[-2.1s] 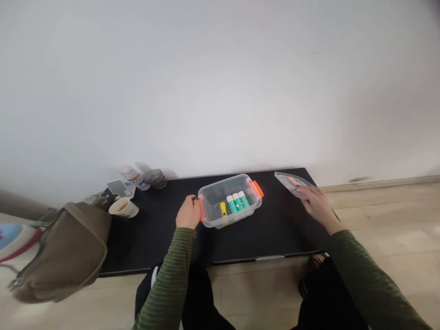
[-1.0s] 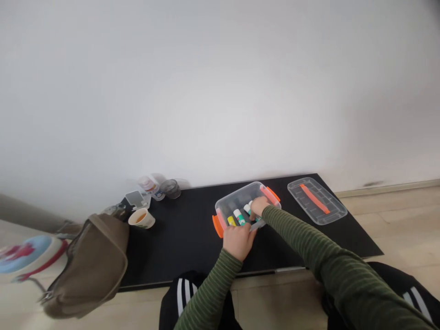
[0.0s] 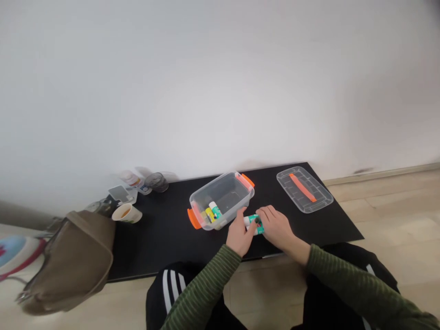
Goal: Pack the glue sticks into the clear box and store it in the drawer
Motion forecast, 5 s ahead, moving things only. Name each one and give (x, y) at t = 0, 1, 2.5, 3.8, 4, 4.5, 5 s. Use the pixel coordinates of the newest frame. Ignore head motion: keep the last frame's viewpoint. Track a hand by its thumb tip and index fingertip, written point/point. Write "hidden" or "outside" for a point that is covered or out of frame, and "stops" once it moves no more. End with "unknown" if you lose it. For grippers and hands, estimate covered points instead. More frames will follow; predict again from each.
yellow glue stick: (210, 215) (210, 215) (210, 215) (209, 217) (208, 217) (221, 237) (260, 238)
green and white glue stick: (216, 212) (216, 212) (216, 212) hidden hidden (220, 225) (263, 229)
green and white glue stick: (258, 230) (282, 207) (268, 214) stops
green and white glue stick: (255, 220) (282, 199) (272, 208) stops
white glue stick cap: (212, 205) (212, 205) (212, 205) hidden hidden (205, 220) (248, 224)
white glue stick cap: (248, 228) hidden (252, 207) stops
white glue stick cap: (247, 221) (243, 221) (260, 216) stops
left hand: (253, 221)/(247, 209) (249, 219)/(248, 221) (252, 219)/(263, 209) (203, 211)/(197, 200) (202, 210)/(197, 200) (212, 216)/(211, 204) (249, 220)/(250, 223)
right hand: (261, 218)/(255, 213) (283, 209)/(284, 205) (273, 220)/(274, 205) unknown

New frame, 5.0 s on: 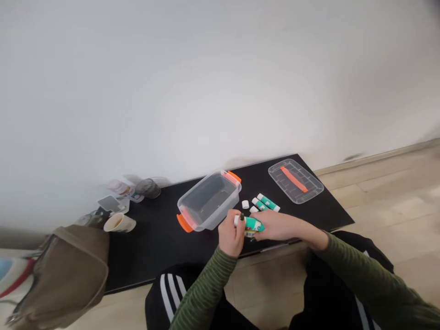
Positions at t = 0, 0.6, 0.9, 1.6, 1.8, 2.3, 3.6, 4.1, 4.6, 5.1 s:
yellow glue stick: (250, 234) hidden hidden (273, 198) (272, 198) stops
green and white glue stick: (253, 224) (280, 190) (275, 191) (271, 192) stops
white glue stick cap: (237, 221) (249, 219) (251, 217) (250, 212) (246, 209) stops
left hand: (240, 216)/(242, 219) (252, 218)/(246, 218) (255, 224)/(252, 215) (249, 217)/(248, 207) (245, 215)/(248, 206) (245, 216)/(246, 208) (198, 219)/(216, 257) (224, 200)/(234, 222) (245, 210)/(246, 209) (245, 213)/(247, 206)
right hand: (255, 239)/(256, 231) (279, 199)/(281, 196) (273, 198)/(276, 194) (275, 202)/(273, 193) (271, 208)/(267, 199) (259, 228)/(251, 224) (300, 247)/(291, 267) (258, 193)/(266, 216) (279, 184)/(281, 198) (277, 193)/(277, 192)

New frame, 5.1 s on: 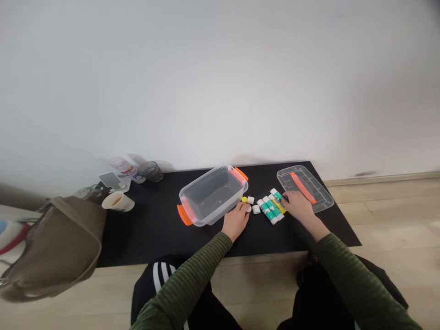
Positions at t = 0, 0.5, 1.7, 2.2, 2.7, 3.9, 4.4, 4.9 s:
green and white glue stick: (278, 196) (278, 196) (260, 214) (259, 215) (267, 207) (283, 199) stops
green and white glue stick: (273, 208) (273, 208) (273, 208) (273, 208) hidden (269, 206) (268, 206) (261, 217)
white glue stick cap: (248, 208) (247, 209) (249, 209) (250, 211) (258, 202) (278, 193) stops
left hand: (247, 214)/(250, 207) (247, 210)/(248, 202) (246, 206)/(245, 205) (248, 210)/(248, 208) (253, 208)/(254, 203) (250, 220)/(256, 214) (255, 215)/(255, 212) (247, 206)/(249, 205)
right hand: (283, 199)/(283, 198) (282, 199)/(284, 199) (266, 220)/(262, 212) (266, 219)/(262, 213) (273, 212)/(269, 207) (271, 209)/(274, 211) (271, 210)/(273, 210) (264, 224)/(264, 219)

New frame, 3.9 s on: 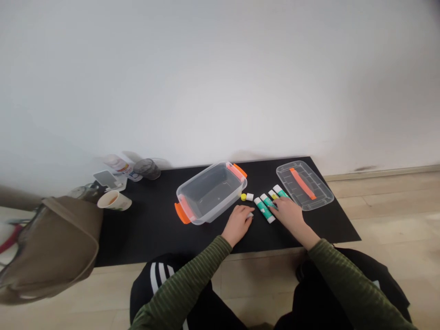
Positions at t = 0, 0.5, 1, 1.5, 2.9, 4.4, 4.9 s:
green and white glue stick: (268, 203) (266, 203) (259, 214) (261, 215) (266, 201) (275, 202) (275, 202)
white glue stick cap: (250, 197) (250, 197) (250, 197) (250, 197) (247, 194) (255, 210) (250, 202)
white glue stick cap: hidden (252, 212) (248, 206) (250, 207) (263, 197) (267, 195) (267, 195)
left hand: (250, 217)/(256, 211) (254, 211)/(254, 209) (247, 203)/(248, 202) (248, 205)/(247, 202) (247, 207)/(255, 195) (255, 214)/(259, 207) (248, 202)/(250, 199)
right hand: (271, 206)/(274, 207) (270, 207)/(272, 206) (264, 221)/(263, 216) (266, 219)/(264, 212) (264, 214)/(266, 210) (273, 203)/(276, 203) (270, 214)/(268, 210)

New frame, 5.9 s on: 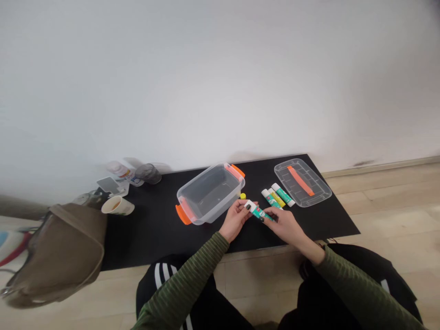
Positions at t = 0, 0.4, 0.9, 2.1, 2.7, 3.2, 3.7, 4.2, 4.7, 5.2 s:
yellow glue stick: (277, 198) (277, 198) (277, 198) (274, 196) (273, 196) (279, 193) (262, 207) (264, 210) (265, 212) (263, 215)
green and white glue stick: (259, 213) (260, 217) (259, 207) (263, 205) stops
white glue stick cap: (250, 205) (251, 207) (253, 201) (259, 197) stops
yellow glue stick cap: (243, 195) (243, 195) hidden (259, 216) (259, 218) (262, 216) (250, 202) (251, 206) (252, 208) (252, 210)
left hand: (250, 206)/(249, 204) (251, 207)/(250, 205) (247, 203)/(250, 195) (258, 219)/(261, 213) (258, 221)/(261, 215) (260, 219)/(267, 212) (247, 202)/(250, 200) (249, 205)/(250, 202) (252, 208)/(252, 203) (254, 211)/(254, 204)
right hand: (264, 218)/(261, 215) (261, 218)/(260, 220) (264, 213)/(264, 211) (281, 198)/(282, 200) (280, 200)/(281, 203) (282, 197)/(283, 196) (269, 212)/(266, 208) (270, 214)/(264, 208) (270, 215)/(263, 209) (267, 220)/(263, 213)

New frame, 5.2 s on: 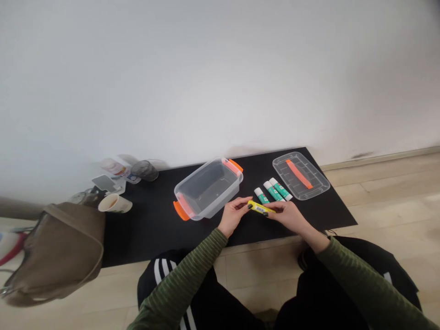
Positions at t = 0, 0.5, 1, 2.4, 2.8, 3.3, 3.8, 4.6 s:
clear plastic box with orange latches: (208, 189) (210, 188) (217, 201) (222, 207) (224, 207) (226, 209) (227, 206) (231, 210)
yellow glue stick: (262, 209) (253, 216) (252, 210) (202, 235) stops
green and white glue stick: (262, 196) (262, 196) (262, 196) (264, 207) (263, 204) (260, 192) (213, 209) (214, 217)
white glue stick cap: (258, 192) (258, 192) (258, 192) hidden hidden (262, 175) (212, 200) (210, 207)
yellow glue stick cap: (251, 204) (244, 210) (241, 205) (189, 233) stops
left hand: (252, 205)/(253, 199) (183, 189)/(169, 178) (186, 211)/(186, 201) (191, 211)/(191, 204) (192, 211)/(191, 204) (192, 217)/(193, 205) (193, 216)/(195, 203) (197, 218)/(199, 205)
right hand: (266, 214)/(262, 207) (255, 220)/(252, 216) (258, 216)/(254, 206) (270, 201)/(269, 197) (261, 207)/(266, 204) (260, 203)/(263, 196) (217, 217)/(223, 213) (220, 218)/(221, 214)

